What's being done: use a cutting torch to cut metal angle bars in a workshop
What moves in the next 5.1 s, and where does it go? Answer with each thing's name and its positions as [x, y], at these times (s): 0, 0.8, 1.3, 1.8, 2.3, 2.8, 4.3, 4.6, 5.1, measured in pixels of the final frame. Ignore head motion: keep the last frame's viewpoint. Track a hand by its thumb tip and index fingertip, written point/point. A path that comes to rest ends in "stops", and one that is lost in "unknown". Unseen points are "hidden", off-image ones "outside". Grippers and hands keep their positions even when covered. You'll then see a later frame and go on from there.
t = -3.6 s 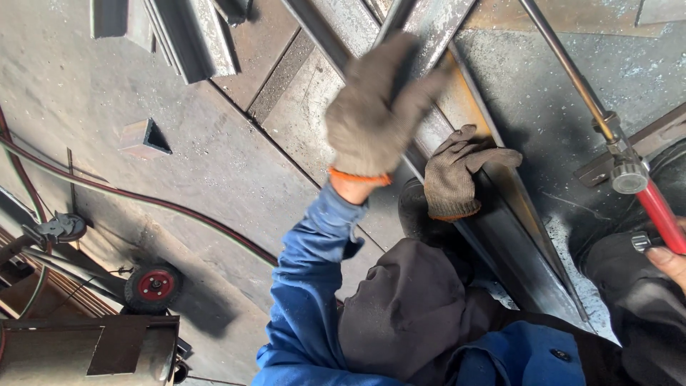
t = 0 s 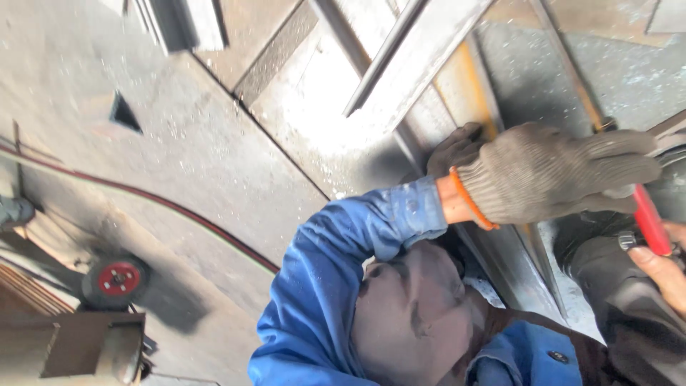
cutting torch with red handle: [603, 127] [556, 162] [559, 159] [557, 160] stops
left hand: [606, 211]/[632, 166] [611, 238]/[638, 197] [606, 237]/[643, 198] [613, 239]/[644, 194] [616, 241]/[650, 195] [616, 241]/[646, 196] [605, 235]/[641, 200] [609, 239]/[648, 199] [610, 243]/[653, 200]
right hand: [640, 250]/[641, 242] [589, 273]/[597, 248] [590, 272]/[597, 247] [587, 273]/[594, 247] [584, 273]/[590, 248] [584, 272]/[590, 249] [577, 271]/[584, 249] [570, 272]/[576, 252] [580, 270]/[584, 250]

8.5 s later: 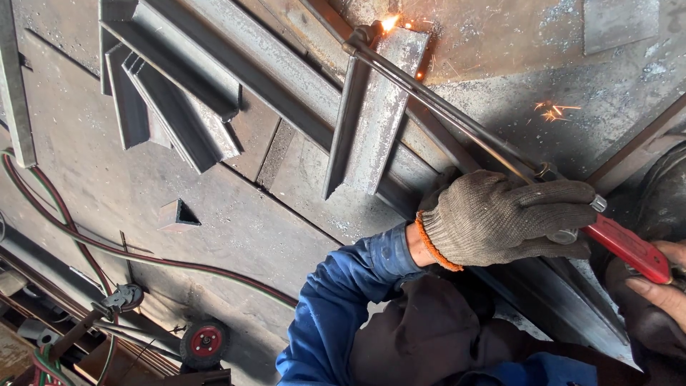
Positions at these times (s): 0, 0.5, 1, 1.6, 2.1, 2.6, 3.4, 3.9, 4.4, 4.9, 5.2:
cutting torch with red handle: [544, 174] [546, 174] [546, 175] [548, 174] [550, 174] [551, 175] [555, 177] [556, 177] [560, 178] stops
left hand: [567, 257]/[590, 215] [568, 258]/[590, 216] [573, 261]/[591, 217] [573, 262]/[591, 217] [575, 263]/[591, 218] [575, 264]/[591, 217] [576, 267]/[592, 220] [569, 262]/[593, 221] stops
right hand: [626, 282]/[631, 265] [634, 282]/[633, 271] [632, 281]/[634, 271] [631, 286]/[631, 265] [636, 281]/[641, 275] [638, 281]/[643, 269] [638, 284]/[645, 271] [638, 287]/[642, 271] [646, 289]/[644, 276] [647, 284]/[659, 271] [650, 283]/[661, 273]

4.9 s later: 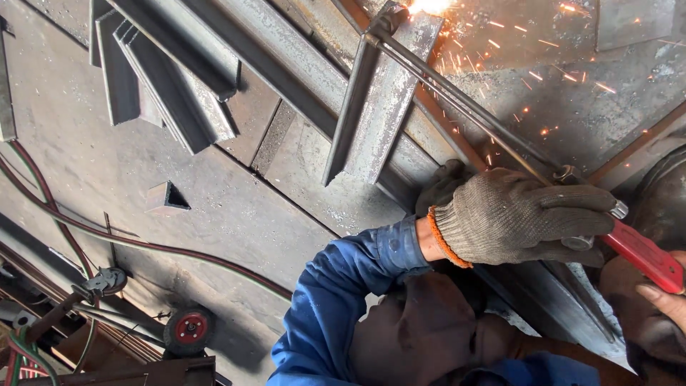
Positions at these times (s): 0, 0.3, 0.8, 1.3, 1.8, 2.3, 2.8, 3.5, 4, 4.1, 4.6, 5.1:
right hand: [637, 287]/[649, 275] [641, 286]/[652, 277] [639, 282]/[648, 274] [643, 286]/[646, 277] [642, 288]/[650, 279] [646, 289]/[653, 277] [646, 287]/[655, 279] [646, 287]/[657, 281] [648, 289]/[651, 278] [647, 288]/[657, 283] stops

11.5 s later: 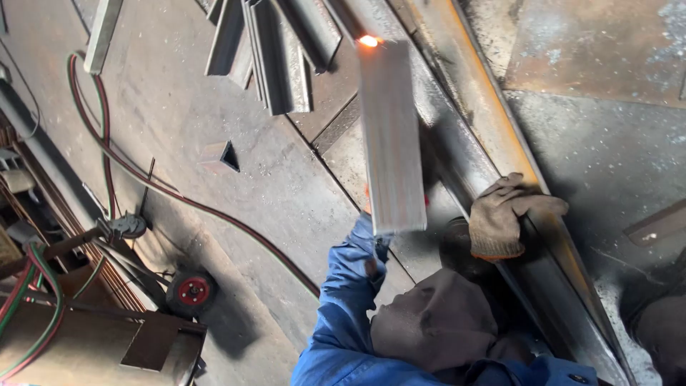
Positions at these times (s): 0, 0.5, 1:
short steel angle bar: [390, 136] [224, 36] [224, 36]
left hand: [324, 116]/[361, 108] [506, 186]/[524, 170] outside

